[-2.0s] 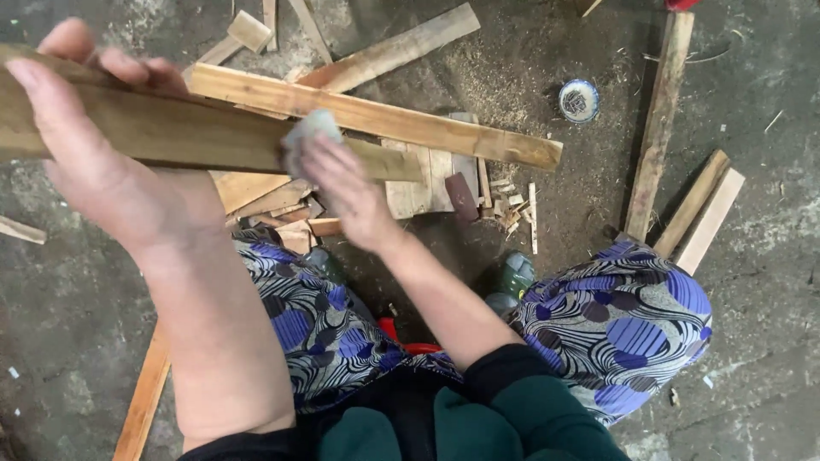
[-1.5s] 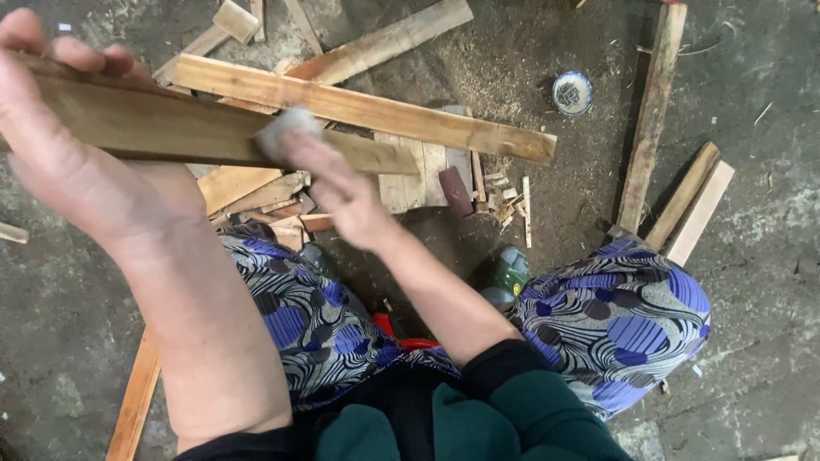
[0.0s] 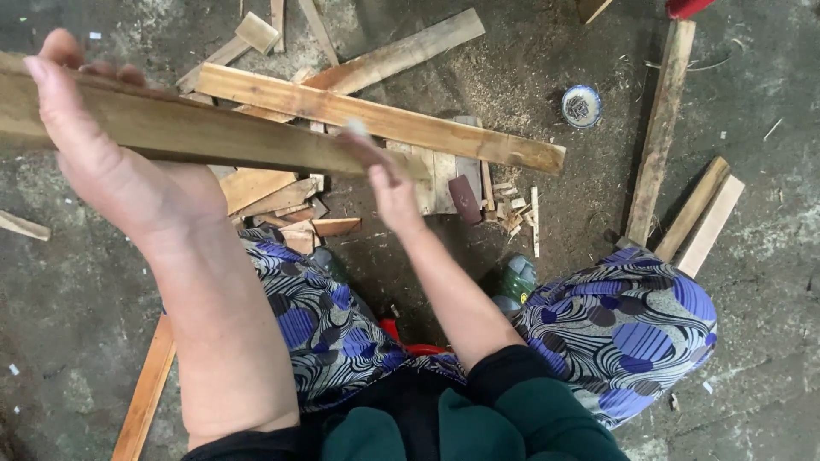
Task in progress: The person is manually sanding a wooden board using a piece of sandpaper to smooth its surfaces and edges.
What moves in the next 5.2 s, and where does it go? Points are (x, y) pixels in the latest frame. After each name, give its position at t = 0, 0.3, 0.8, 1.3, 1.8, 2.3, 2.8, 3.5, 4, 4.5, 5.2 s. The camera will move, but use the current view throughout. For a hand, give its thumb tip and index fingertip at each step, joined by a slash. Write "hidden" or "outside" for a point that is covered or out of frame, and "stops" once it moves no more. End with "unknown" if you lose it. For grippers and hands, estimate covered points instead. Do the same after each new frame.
long brown wooden board: (237, 138) (241, 133) (233, 142) (231, 155) (235, 135) (251, 131) (230, 134) (225, 128) (249, 128) (259, 145) (229, 77)
piece of sandpaper, maroon with gray backing: (360, 141) (386, 137) (403, 144) (386, 162) (293, 138) (363, 134) (412, 154) (379, 128) (338, 105) (368, 118) (342, 103)
left hand: (44, 80)/(69, 45) (57, 75)/(95, 33) (47, 116)/(101, 140) (43, 74)/(18, 65) (95, 103)/(73, 32) (35, 80)/(48, 59) (17, 72)/(43, 40) (44, 83)/(66, 22) (104, 98)/(124, 22) (172, 142)/(211, 36) outside/(160, 16)
right hand: (376, 168)/(343, 136) (381, 156)/(372, 116) (411, 155)/(407, 151) (388, 171)/(392, 182) (333, 197)/(304, 163) (372, 161)/(341, 116) (419, 165)/(415, 189) (379, 149)/(369, 128) (349, 157)/(333, 122) (392, 144)/(375, 120) (353, 155)/(343, 116)

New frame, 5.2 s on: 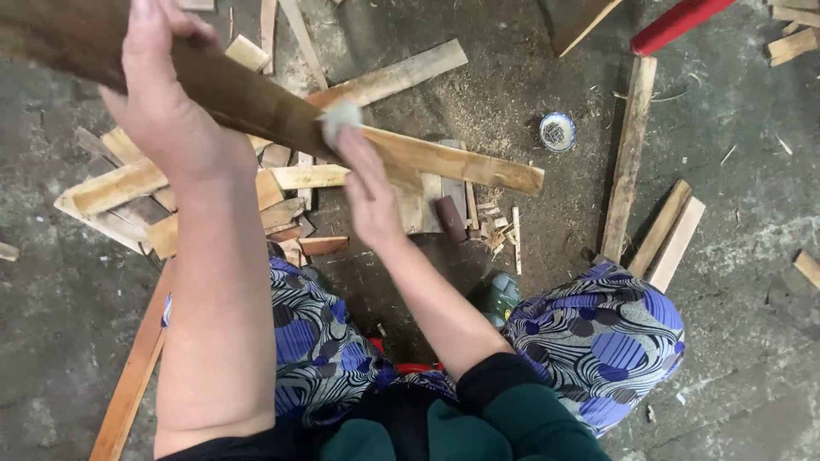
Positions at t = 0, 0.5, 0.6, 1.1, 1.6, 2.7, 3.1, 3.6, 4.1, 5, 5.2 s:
long brown wooden board: (243, 102) (222, 112) (222, 108) (218, 114) (222, 117) (252, 116) (248, 118) (305, 133) (252, 118) (268, 124) (267, 124)
piece of sandpaper, maroon with gray backing: (340, 125) (410, 156) (381, 143) (421, 157) (372, 137) (383, 137) (406, 148) (372, 119) (325, 125) (410, 152) (413, 157)
left hand: (147, 6)/(181, 46) (62, 13)/(88, 51) (91, 10)/(55, 17) (114, 57)/(3, 98) (113, 54)/(10, 66) (193, 49)/(13, 68) (155, 77)/(22, 42) (150, 76)/(181, 13) (96, 47)/(132, 12) (66, 35)/(97, 10) (60, 38)/(95, 5)
right hand: (349, 175)/(340, 138) (412, 171)/(405, 185) (384, 162)/(386, 139) (419, 175)/(418, 160) (370, 171)/(372, 145) (377, 158)/(371, 119) (403, 167)/(407, 135) (370, 166)/(375, 132) (335, 183)/(328, 146) (407, 169)/(410, 150) (404, 172)/(412, 154)

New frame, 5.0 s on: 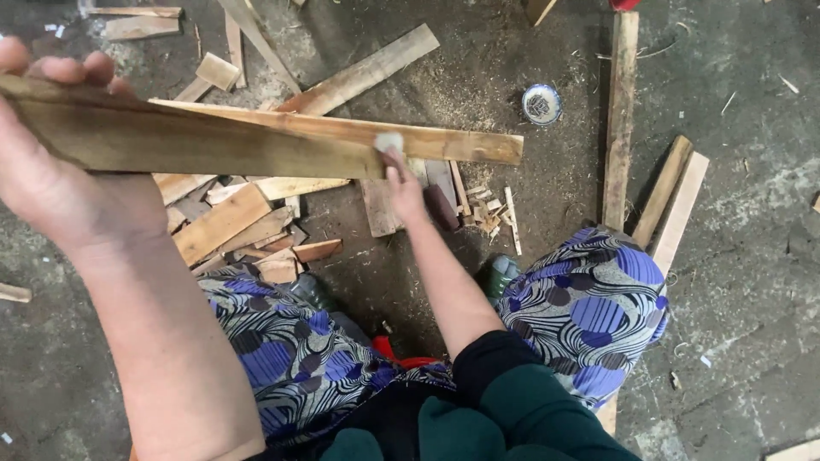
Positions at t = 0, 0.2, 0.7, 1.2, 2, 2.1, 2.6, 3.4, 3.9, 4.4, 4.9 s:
long brown wooden board: (218, 145) (217, 144) (214, 145) (210, 149) (201, 147) (200, 144) (198, 144) (206, 145) (212, 144) (210, 149) (209, 162)
piece of sandpaper, maroon with gray backing: (389, 147) (393, 152) (392, 157) (370, 153) (372, 146) (377, 147) (347, 129) (403, 165) (326, 122) (345, 136) (376, 165)
left hand: outside/(18, 58) outside/(17, 53) outside/(27, 52) outside/(3, 89) outside outside/(17, 52) (11, 97)/(25, 52) (17, 97)/(30, 50) (26, 97)/(54, 56) (26, 139)/(59, 39) outside/(23, 114)
right hand: (388, 166)/(389, 146) (386, 169)/(392, 149) (383, 174)/(386, 154) (374, 181)/(370, 158) (373, 163)/(375, 144) (373, 165)/(378, 145) (352, 162)/(346, 136) (398, 175)/(400, 164) (339, 161)/(328, 131) (351, 151)/(361, 143) (385, 172)/(386, 176)

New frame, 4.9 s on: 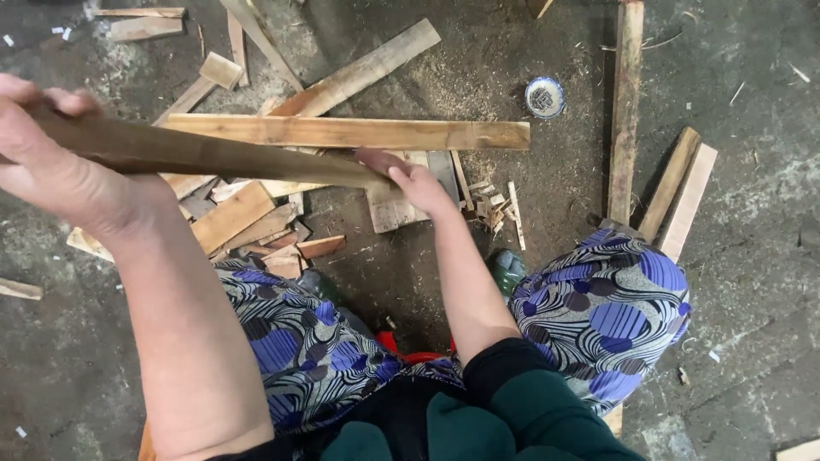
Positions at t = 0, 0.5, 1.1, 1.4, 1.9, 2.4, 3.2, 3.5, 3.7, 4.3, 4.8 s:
long brown wooden board: (211, 156) (204, 152) (216, 148) (219, 146) (219, 148) (239, 120) (222, 107) (223, 99) (219, 110) (196, 111) (215, 96)
piece of sandpaper, maroon with gray backing: (379, 161) (355, 154) (316, 129) (390, 163) (380, 165) (363, 150) (384, 163) (373, 148) (351, 141) (319, 156) (348, 161)
left hand: (1, 98)/(30, 108) (23, 93)/(45, 80) (37, 98)/(19, 34) (41, 86)/(36, 32) (57, 83)/(80, 75) (228, 75)/(181, 46) (250, 125)/(205, 91) (256, 121)/(219, 89) (182, 113)/(224, 74) (120, 117)/(226, 75) (279, 91)/(226, 51)
right hand: (388, 168)/(389, 172) (359, 168)/(355, 155) (338, 167)/(316, 138) (389, 167)/(388, 144) (385, 184)/(376, 165) (367, 184)/(367, 158) (397, 176)/(382, 162) (371, 164)/(364, 159) (364, 164)/(353, 147) (336, 184)/(313, 154) (355, 174)/(350, 170)

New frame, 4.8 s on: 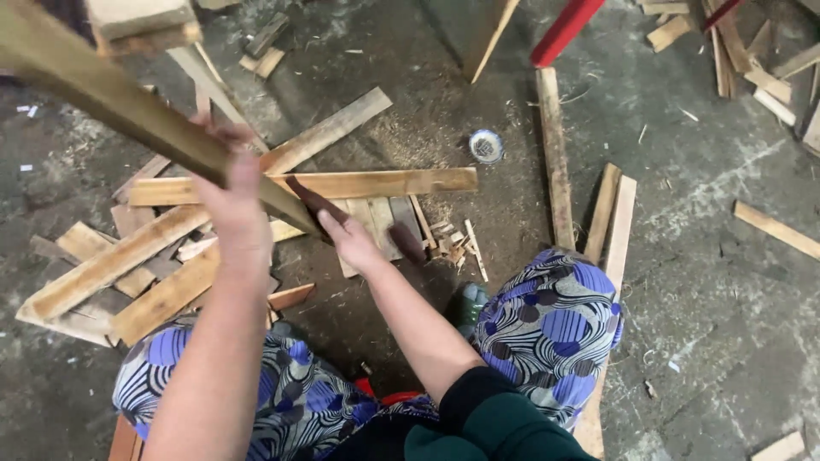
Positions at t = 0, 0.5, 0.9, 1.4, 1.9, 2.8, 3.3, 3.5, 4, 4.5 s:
long brown wooden board: (192, 150) (251, 146) (322, 155) (207, 194) (181, 172) (165, 160) (169, 194) (168, 191) (175, 195) (173, 199)
piece of sandpaper, maroon with gray backing: (315, 205) (352, 226) (351, 187) (354, 205) (337, 214) (297, 194) (334, 213) (264, 206) (340, 219) (338, 214)
left hand: (251, 143)/(203, 113) (334, 192)/(308, 166) (316, 200)/(291, 157) (323, 217)/(320, 171) (199, 165)/(188, 102) (249, 166)/(211, 117) (96, 155)/(52, 118) (100, 151)/(57, 121) (98, 144)/(57, 118) (89, 156)/(46, 129)
right hand: (322, 216)/(317, 213) (352, 229)/(358, 233) (366, 174)/(358, 163) (371, 181)/(355, 191) (351, 185)/(332, 188) (311, 219)/(297, 185) (330, 220)/(329, 202) (273, 249)/(259, 207) (334, 226)/(333, 203) (340, 223)/(353, 200)

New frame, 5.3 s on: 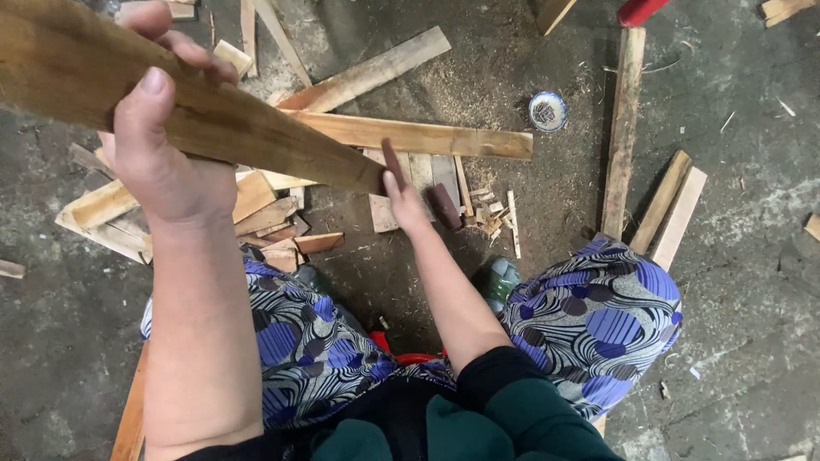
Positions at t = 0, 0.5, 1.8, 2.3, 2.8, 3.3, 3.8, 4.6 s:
piece of sandpaper, maroon with gray backing: (393, 165) (377, 168) (396, 155) (357, 145) (320, 148) (392, 150) (422, 161) (368, 152)
left hand: (165, 81)/(162, 17) (56, 55)/(72, 23) (104, 71)/(122, 4) (140, 62)/(106, 17) (54, 112)/(68, 36) (49, 109)/(53, 65) (27, 73)/(60, 84) (119, 50)/(95, 35)
right hand: (385, 172)/(392, 159) (380, 183)/(378, 159) (394, 165)/(391, 138) (361, 171)/(349, 136) (330, 183)/(321, 141) (392, 162)/(383, 172) (419, 171)/(422, 153) (358, 159)/(351, 126)

